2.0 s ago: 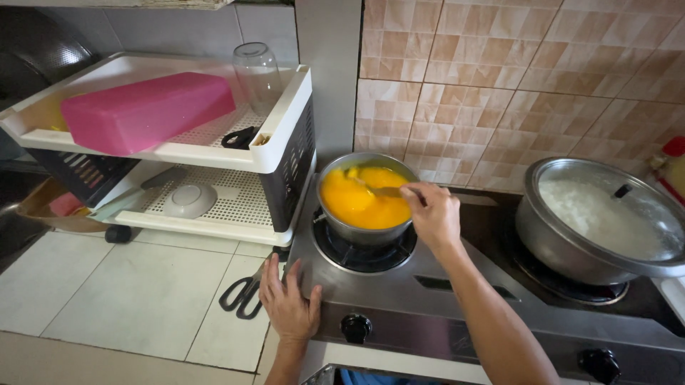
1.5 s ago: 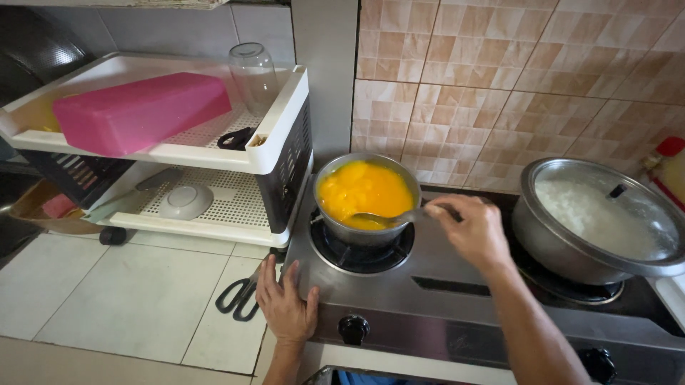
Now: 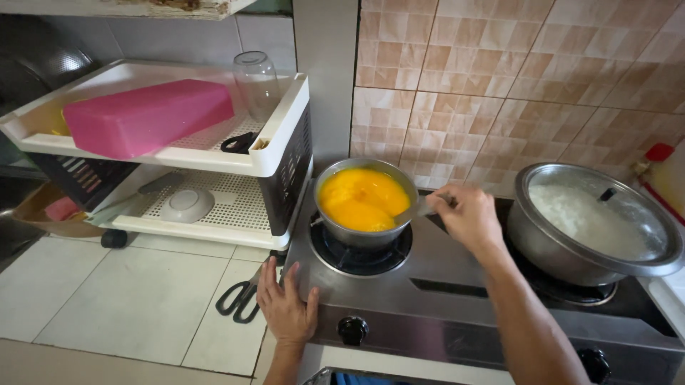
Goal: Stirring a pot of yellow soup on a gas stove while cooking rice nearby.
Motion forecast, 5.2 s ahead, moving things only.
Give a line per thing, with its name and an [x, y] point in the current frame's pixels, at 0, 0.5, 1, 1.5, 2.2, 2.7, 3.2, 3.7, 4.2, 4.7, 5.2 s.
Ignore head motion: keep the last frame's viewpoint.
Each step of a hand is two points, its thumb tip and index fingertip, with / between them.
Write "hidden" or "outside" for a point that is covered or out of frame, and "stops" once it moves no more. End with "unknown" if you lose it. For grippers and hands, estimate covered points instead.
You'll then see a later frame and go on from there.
metal spoon: [409, 214] [372, 203] [408, 184] [384, 180] [404, 218] [410, 186] [421, 197] [413, 218] [371, 220] [398, 197] [404, 188]
right hand: [431, 201]/[436, 194] [396, 202]/[398, 198] [426, 184]/[428, 183] [398, 174]/[401, 169] [430, 203]/[431, 198] [437, 185]/[436, 181] [435, 191]/[440, 193] [430, 211]/[435, 209] [389, 223]/[392, 220] [417, 202]/[416, 202] [420, 185]/[421, 184]

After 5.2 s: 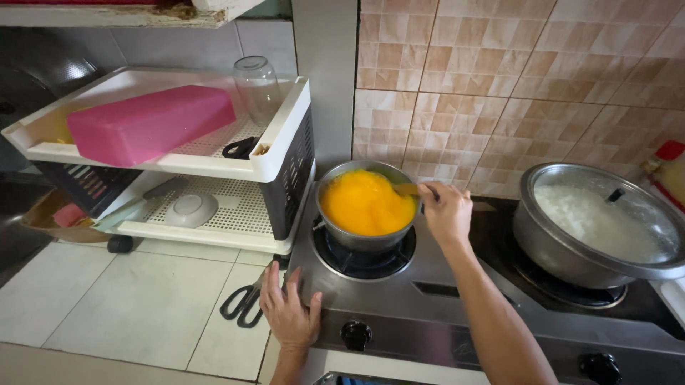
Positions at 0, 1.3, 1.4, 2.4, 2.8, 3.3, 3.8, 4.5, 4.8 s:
metal spoon: [406, 189] [416, 195] [416, 190] [407, 222] [371, 218] [402, 194] [405, 185] [393, 220] [415, 213]
right hand: [421, 187]/[423, 186] [443, 195]/[446, 193] [436, 192]/[438, 190] [423, 211]/[430, 206] [389, 219]/[395, 217] [420, 195]/[424, 195] [422, 180]/[427, 179] [418, 214]/[421, 207] [445, 205]/[448, 200]

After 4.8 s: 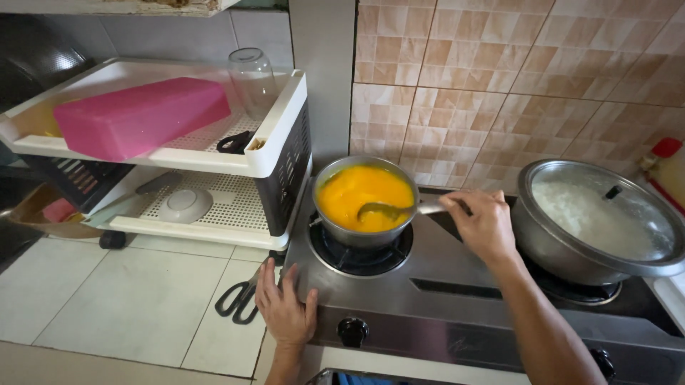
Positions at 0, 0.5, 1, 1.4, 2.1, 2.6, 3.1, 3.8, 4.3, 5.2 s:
metal spoon: [413, 210] [410, 185] [419, 208] [390, 221] [386, 186] [412, 187] [383, 192] [411, 204] [416, 185] [401, 216]
right hand: [443, 202]/[447, 197] [429, 183]/[431, 182] [433, 198]/[440, 201] [408, 213]/[412, 210] [405, 190]/[406, 191] [430, 183]/[431, 186] [402, 187]/[405, 182] [444, 196]/[449, 194] [431, 183]/[434, 183] [417, 206]/[423, 200]

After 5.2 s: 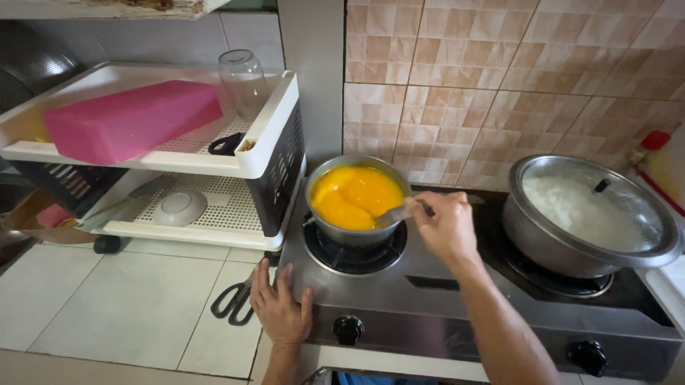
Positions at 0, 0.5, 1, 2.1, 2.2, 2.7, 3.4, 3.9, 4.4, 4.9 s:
metal spoon: [393, 214] [367, 196] [407, 183] [390, 211] [396, 214] [402, 180] [410, 201] [384, 214] [363, 191] [409, 190]
right hand: [408, 203]/[415, 198] [387, 194]/[390, 196] [423, 179]/[426, 179] [408, 201]/[412, 195] [422, 203]/[426, 198] [424, 179]/[427, 178] [419, 192]/[426, 198] [398, 204]/[403, 199] [381, 193]/[384, 193] [424, 186]/[424, 186]

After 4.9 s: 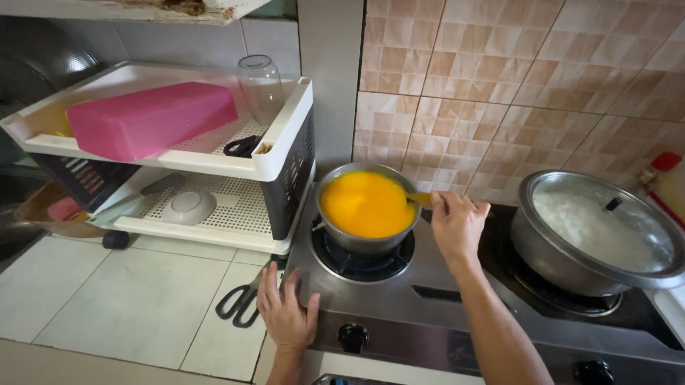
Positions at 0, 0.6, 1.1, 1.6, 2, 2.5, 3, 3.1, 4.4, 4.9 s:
metal spoon: [420, 199] [389, 198] [400, 225] [415, 194] [403, 192] [394, 226] [418, 194] [415, 190] [411, 182] [377, 210]
right hand: [434, 196]/[435, 196] [404, 197]/[407, 194] [431, 215]/[437, 209] [443, 193]/[445, 191] [421, 195]/[422, 195] [422, 224]/[427, 217] [442, 193]/[444, 193] [435, 190]/[437, 188] [426, 179]/[428, 179] [393, 199]/[396, 195]

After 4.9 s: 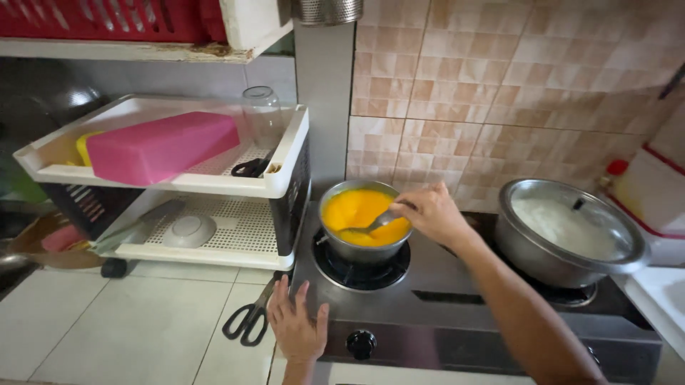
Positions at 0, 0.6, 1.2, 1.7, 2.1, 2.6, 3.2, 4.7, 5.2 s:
metal spoon: [381, 220] [385, 196] [373, 222] [407, 197] [399, 206] [397, 236] [411, 208] [373, 222] [412, 220]
right hand: [396, 209]/[398, 206] [394, 191]/[401, 192] [387, 205]/[392, 205] [422, 189]/[426, 188] [416, 201]/[420, 200] [420, 229]/[426, 227] [422, 206]/[424, 206] [395, 223]/[401, 221] [433, 216]/[441, 217]

